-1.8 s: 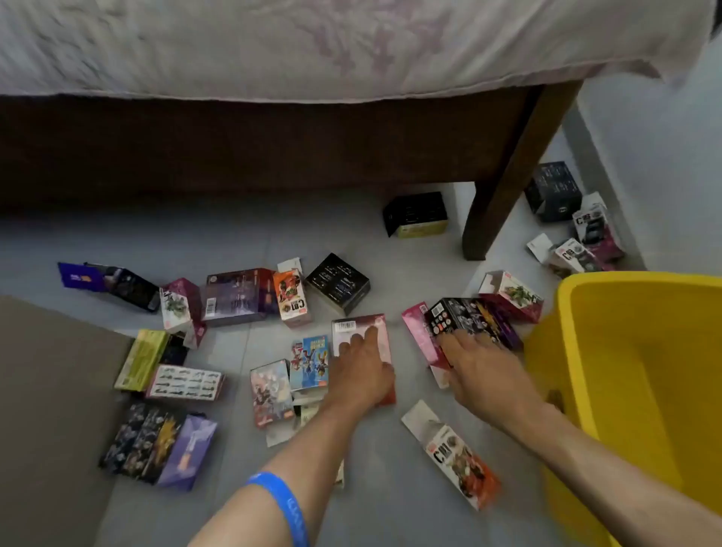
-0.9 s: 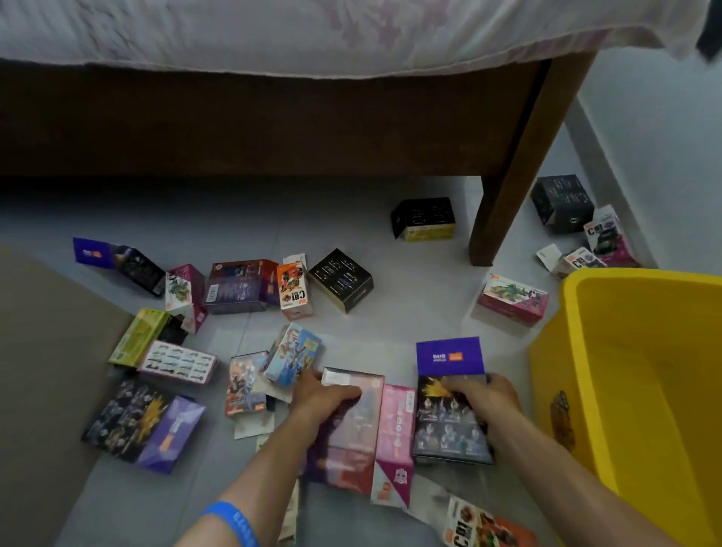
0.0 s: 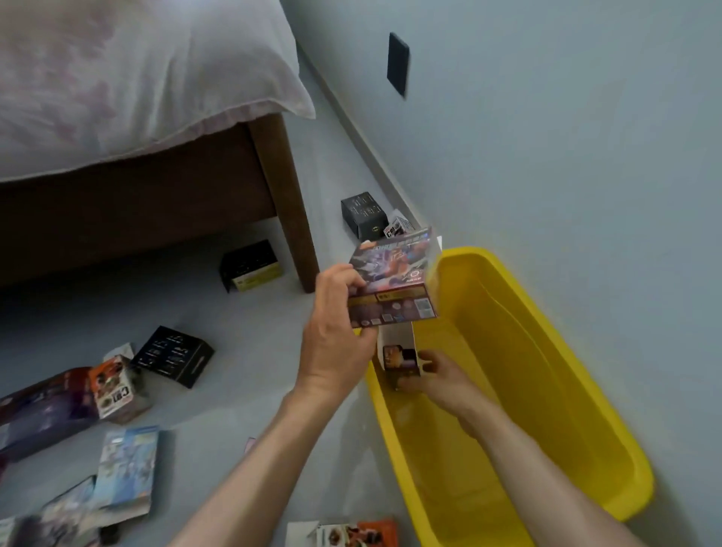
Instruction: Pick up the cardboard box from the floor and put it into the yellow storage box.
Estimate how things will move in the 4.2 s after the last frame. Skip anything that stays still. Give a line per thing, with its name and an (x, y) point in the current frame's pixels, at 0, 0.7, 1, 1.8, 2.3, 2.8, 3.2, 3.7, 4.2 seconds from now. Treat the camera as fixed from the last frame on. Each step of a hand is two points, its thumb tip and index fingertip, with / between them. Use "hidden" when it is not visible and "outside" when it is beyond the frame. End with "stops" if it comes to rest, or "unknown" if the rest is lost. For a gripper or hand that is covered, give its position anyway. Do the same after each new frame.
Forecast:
dark red toy box: (393, 280) (455, 321) (382, 332) (365, 339) stops
black box with purple flap: (398, 352) (381, 324) (346, 337) (337, 349) stops
pink and white toy box: (253, 490) (253, 490) (253, 490) (237, 443) (375, 379) (375, 420) (369, 414) stops
orange and white C01 box: (353, 535) (353, 535) (353, 535) outside (446, 364) (405, 387) (410, 395) stops
orange and blue illustrated toy box: (68, 513) (68, 513) (68, 513) (68, 513) (68, 513) (68, 513) (68, 513) (69, 538) outside
left hand: (374, 318)/(362, 281) (408, 356)/(413, 342) (390, 368)/(393, 351) (237, 429)/(215, 405) (392, 375)/(385, 357) (384, 397)/(387, 383) (162, 435)/(161, 417) outside/(78, 484) outside/(95, 506)
right hand: (397, 372)/(411, 352) (438, 355)/(466, 333) (389, 377)/(402, 343) outside/(310, 503) (428, 371)/(472, 339) (384, 410)/(406, 367) (189, 431)/(182, 398) outside outside

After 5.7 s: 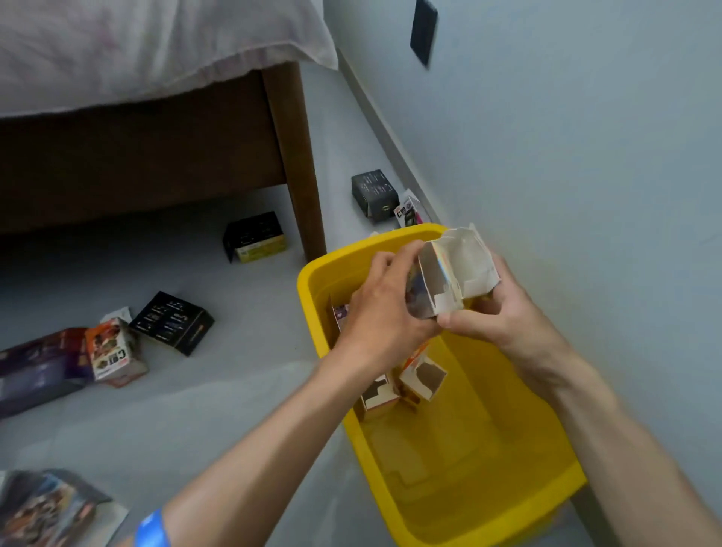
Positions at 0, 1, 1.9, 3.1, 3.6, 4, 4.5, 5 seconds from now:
light blue toy box: (426, 284) (391, 296) stops
cream toy box: (467, 265) (406, 291) hidden hidden (414, 288) stops
orange and blue illustrated toy box: (51, 513) (51, 513) (16, 489) (95, 445) (200, 296) (468, 324) (432, 329) (426, 328)
pink and white toy box: outside outside outside outside (153, 299) (364, 246) (382, 297) (495, 354)
left hand: (452, 319)/(431, 239) (361, 341)/(366, 343) (104, 449)/(58, 442) outside (181, 326)/(154, 309) (378, 291)/(346, 239) (401, 330)/(370, 277) (425, 400)/(440, 351)
right hand: (440, 320)/(456, 248) (401, 296)/(436, 281) (104, 511)/(114, 458) (140, 438)/(132, 389) (258, 289)/(285, 249) (461, 322)/(490, 279) (422, 319)/(449, 278) (464, 349)/(501, 323)

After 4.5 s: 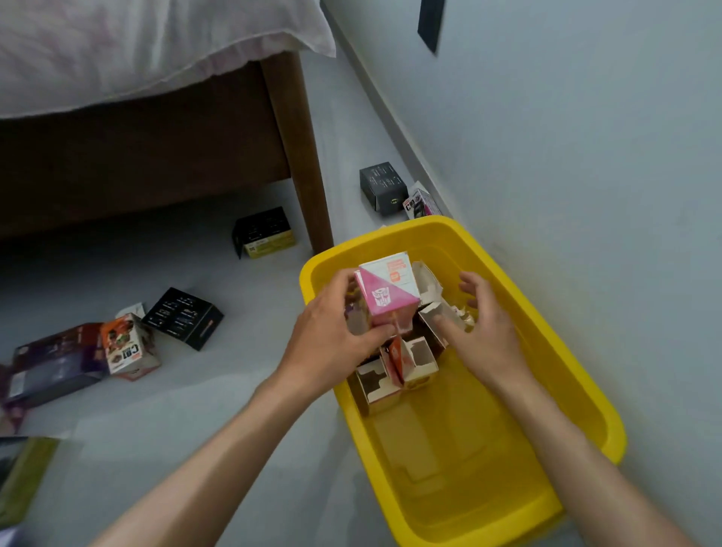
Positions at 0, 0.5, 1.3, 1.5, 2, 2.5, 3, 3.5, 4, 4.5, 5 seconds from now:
pink and white toy box: (387, 291) (505, 350) (463, 366) (456, 369) hidden hidden hidden (470, 369) stops
black and yellow Batman box: (23, 476) (23, 476) (23, 476) (23, 476) (23, 476) (26, 449) (148, 403) (179, 356) (498, 297) (479, 433) (425, 416)
black box with purple flap: outside outside outside outside outside outside outside (91, 383) (421, 357) (431, 422) (395, 469)
left hand: (405, 325)/(373, 271) (432, 396)/(447, 347) (406, 360)/(414, 353) (374, 360)/(383, 350) (50, 445)/(46, 421) (15, 479)/outside outside (106, 429)/(70, 347) (436, 429)/(388, 261) (439, 479)/(438, 372) (407, 443)/(413, 406)
right hand: (428, 314)/(457, 271) (471, 345)/(511, 318) (444, 367)/(486, 337) (432, 345)/(459, 321) (111, 445)/(111, 422) (81, 477)/(96, 430) (89, 414)/(129, 388) (154, 329)/(179, 325) (505, 306)/(520, 267) (440, 399)/(481, 388) (421, 457)/(445, 443)

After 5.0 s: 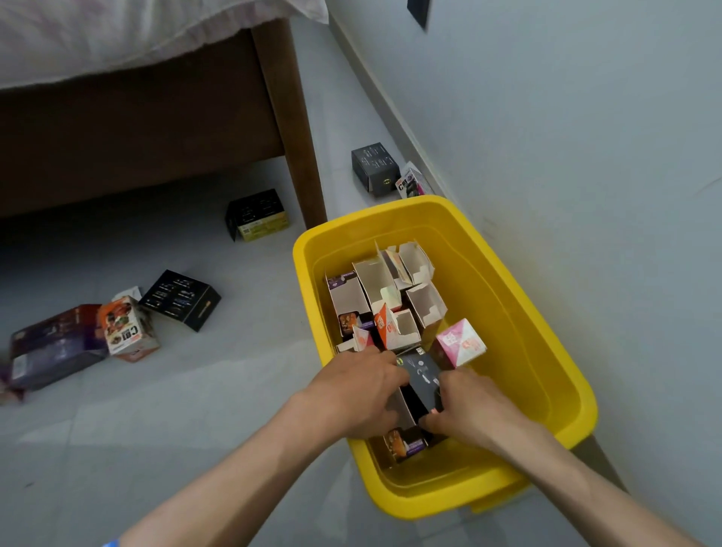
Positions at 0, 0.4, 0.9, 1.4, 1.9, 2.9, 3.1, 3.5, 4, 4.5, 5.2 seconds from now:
yellow storage bin: (440, 355) (440, 355) (440, 355) (440, 355) (440, 355) (374, 359) (369, 359) (322, 362) (240, 393) (97, 419) (97, 419)
pink and white toy box: (458, 345) (458, 345) (458, 345) (458, 345) (443, 349) (410, 357) (407, 360) (299, 427) stops
black and yellow Batman box: (422, 383) (424, 392) (429, 397) (434, 388) (448, 347) (239, 426) stops
left hand: (406, 405)/(410, 371) (397, 373)/(394, 365) (371, 348)/(375, 357) (377, 373)/(388, 365) (382, 372)/(384, 361) (279, 342)/(307, 305) (275, 340)/(306, 315) (240, 311)/(230, 264) (238, 287)/(244, 260) (58, 331)/(67, 323) (133, 330)/(133, 310)
right hand: (419, 419)/(441, 405) (427, 417)/(440, 401) (422, 405)/(431, 366) (431, 388)/(439, 366) (443, 330)/(459, 306) (394, 368)/(396, 333) (400, 379)/(388, 330) (393, 330)/(385, 319) (309, 455)/(309, 446) (85, 324)/(104, 324) (153, 342)/(167, 322)

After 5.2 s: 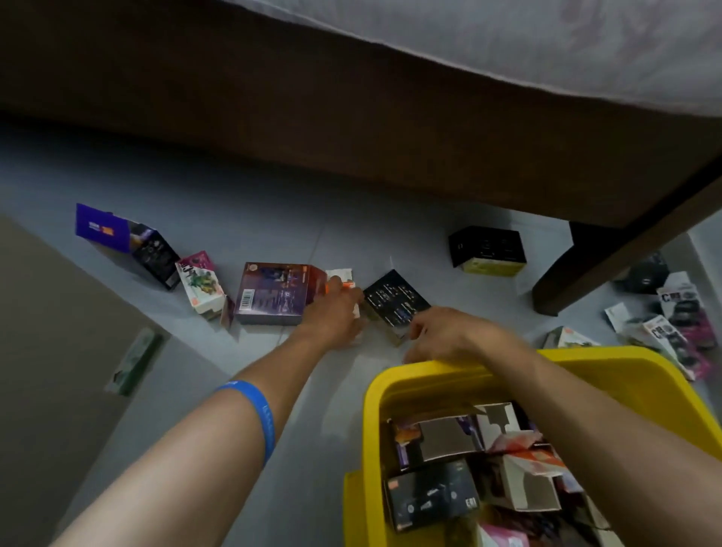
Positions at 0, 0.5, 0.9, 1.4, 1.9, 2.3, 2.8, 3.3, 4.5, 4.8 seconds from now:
yellow storage bin: (536, 457) (536, 457) (536, 457) (536, 457) (536, 457) (536, 457) (536, 457) (536, 457) (533, 484) (540, 528)
pink and white toy box: (500, 537) (500, 537) (500, 537) (500, 537) (500, 537) (500, 537) (500, 537) (484, 521) outside outside
orange and white C01 box: (342, 299) (312, 337) (360, 365) (580, 469) (503, 398) (467, 391) (533, 434) outside outside outside
black and yellow Batman box: (397, 302) (410, 330) (449, 381) (549, 298) (703, 333) (520, 495) (433, 530) stops
pink and white C03 box: (570, 338) (570, 338) (570, 338) (570, 338) (570, 338) (570, 338) (570, 338) (570, 338) (570, 338) (577, 355)
left hand: (359, 323)/(359, 298) (311, 364)/(312, 298) (366, 389)/(374, 318) (596, 504)/(607, 405) (502, 435)/(513, 367) (462, 416)/(467, 347) (528, 470)/(540, 382) outside/(553, 529) (671, 408)/(632, 391) (638, 368)/(608, 359)
right hand: (402, 363)/(409, 341) (409, 350)/(419, 303) (475, 399)/(479, 386) (567, 320)/(591, 288) outside outside/(591, 487) outside/(672, 409) outside (709, 438)/(688, 443) (696, 388)/(677, 391)

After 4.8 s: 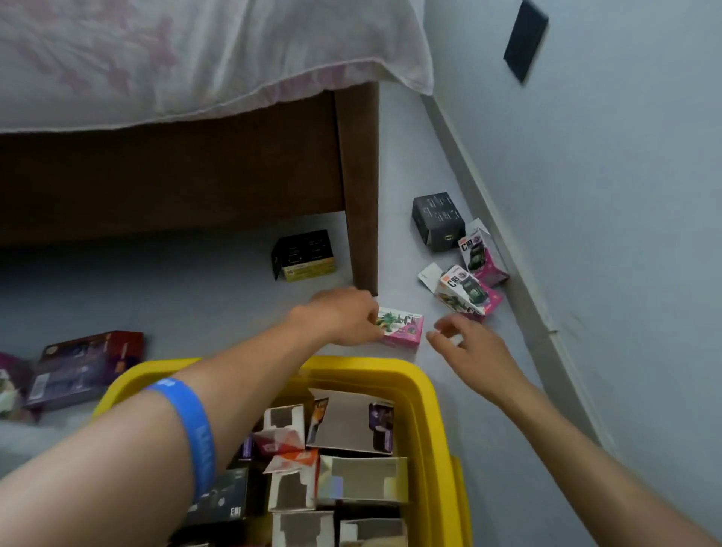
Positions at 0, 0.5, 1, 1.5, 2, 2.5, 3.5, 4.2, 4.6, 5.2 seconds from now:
yellow storage bin: (293, 462) (293, 462) (293, 462) (293, 462) (293, 462) (293, 462) (238, 500) (284, 400) stops
pink and white C03 box: (395, 326) (390, 340) (304, 321) (233, 440) (228, 411) (222, 411) (196, 416) stops
pink and white C03 box: (467, 291) (465, 302) (449, 351) (282, 407) (289, 409) (315, 420) (320, 412) stops
pink and white C03 box: (482, 254) (482, 254) (482, 254) (482, 254) (482, 254) (482, 254) (482, 254) (469, 263) (416, 323) (401, 343)
black and yellow Batman box: (303, 255) (303, 255) (303, 255) (303, 255) (303, 255) (303, 255) (303, 255) (303, 255) (302, 255) (319, 327)
left hand: (380, 328)/(365, 327) (399, 334)/(389, 320) (283, 368)/(305, 282) (199, 479)/(232, 410) (198, 435)/(210, 375) (198, 438)/(222, 376) (278, 349)/(263, 362) (367, 311)/(369, 293) (322, 276)/(321, 258) (313, 298)/(301, 254)
right hand: (426, 330)/(432, 335) (465, 334)/(477, 310) (454, 362)/(470, 360) (299, 454)/(292, 393) (321, 428)/(310, 394) (331, 452)/(322, 401) (359, 336)/(368, 351) (468, 293)/(479, 253) (412, 353)/(418, 335) (403, 377)/(403, 348)

